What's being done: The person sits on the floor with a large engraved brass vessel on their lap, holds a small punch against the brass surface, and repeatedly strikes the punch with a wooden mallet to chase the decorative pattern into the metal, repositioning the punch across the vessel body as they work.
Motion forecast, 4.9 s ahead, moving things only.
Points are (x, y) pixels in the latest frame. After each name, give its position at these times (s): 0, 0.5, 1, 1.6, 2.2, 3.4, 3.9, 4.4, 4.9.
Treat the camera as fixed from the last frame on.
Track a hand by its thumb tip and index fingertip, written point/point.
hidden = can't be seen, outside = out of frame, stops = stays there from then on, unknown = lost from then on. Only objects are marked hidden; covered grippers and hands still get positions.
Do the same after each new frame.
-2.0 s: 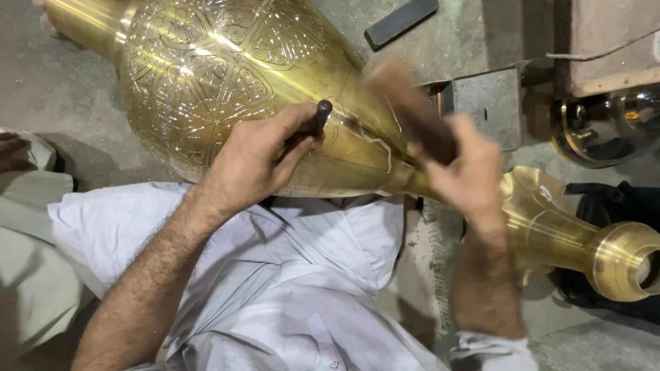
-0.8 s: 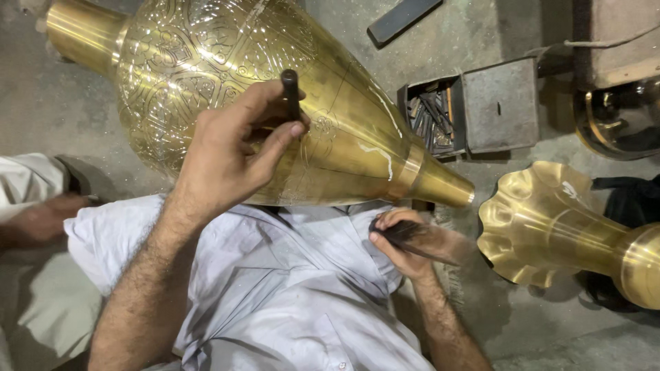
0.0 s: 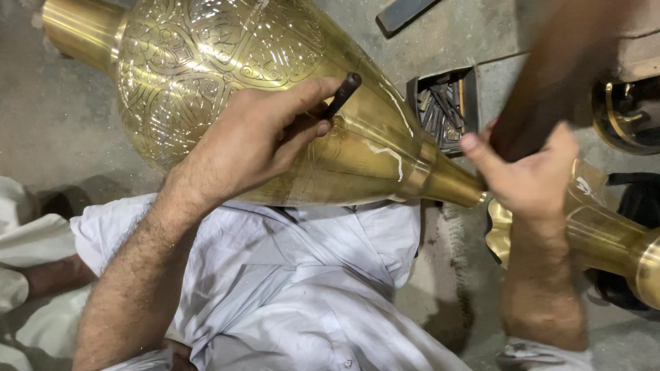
wooden mallet: (557, 72) (430, 74) (473, 49) (403, 87) (410, 184) (383, 130) (401, 146) (406, 143) (416, 178)
small dark metal punch: (341, 97) (337, 112) (328, 110) (315, 119) (284, 169) hidden hidden (322, 154) (350, 169)
left hand: (329, 128)/(341, 87) (325, 142)/(336, 104) (321, 140)/(327, 100) (306, 144)/(305, 106) (296, 181)/(287, 157) (310, 163)/(304, 158) (312, 172)/(319, 148) (319, 171)/(322, 147) (305, 177)/(340, 153)
right hand: (461, 143)/(486, 136) (449, 111)/(474, 84) (438, 104)/(464, 81) (450, 123)/(470, 92) (404, 215)/(421, 196) (464, 156)/(454, 128) (492, 144)/(482, 131) (432, 172)/(447, 149) (445, 183)/(470, 165)

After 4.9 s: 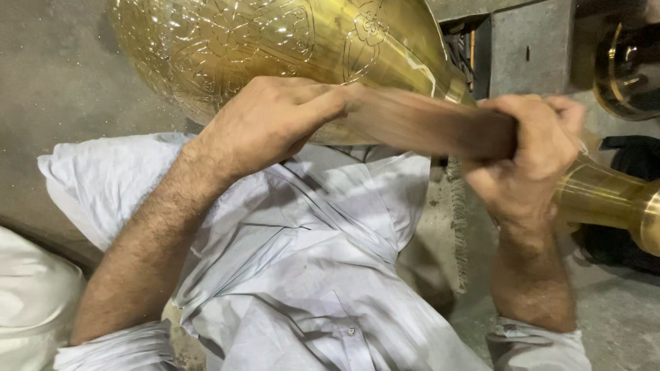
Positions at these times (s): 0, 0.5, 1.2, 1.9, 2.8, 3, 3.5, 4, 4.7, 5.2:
wooden mallet: (433, 126) (516, 184) (471, 157) (536, 143) (363, 136) (303, 169) (337, 69) (261, 111) (394, 72) (414, 126)
small dark metal punch: (369, 108) (393, 126) (397, 128) (389, 109) (302, 120) (290, 122) (293, 122) (307, 115) (328, 104) (388, 114)
left hand: (316, 120)/(360, 89) (336, 114)/(391, 108) (361, 115)/(395, 116) (334, 109)/(386, 97) (305, 136)/(299, 121) (306, 134)/(289, 117) (318, 122)/(288, 109) (311, 124)/(304, 110) (328, 106)/(324, 96) (331, 114)/(386, 97)
right hand: (463, 131)/(494, 107) (423, 154)/(451, 150) (401, 162)/(420, 155) (441, 147)/(468, 142) (492, 104)/(496, 39) (477, 99)/(450, 27) (479, 59)/(471, 18) (465, 59)/(465, 38) (477, 78)/(493, 50) (401, 164)/(422, 151)

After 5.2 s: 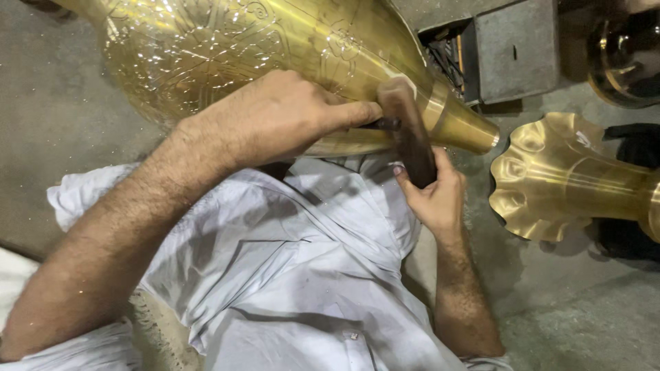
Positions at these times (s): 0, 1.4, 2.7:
wooden mallet: (409, 132) (419, 96) (250, 179)
small dark metal punch: (377, 124) (334, 103) hidden
left hand: (322, 127)/(375, 108) (329, 123)/(334, 89) (315, 143)/(281, 129)
right hand: (400, 170)/(420, 156) (450, 130)/(464, 105) (404, 111)/(415, 74)

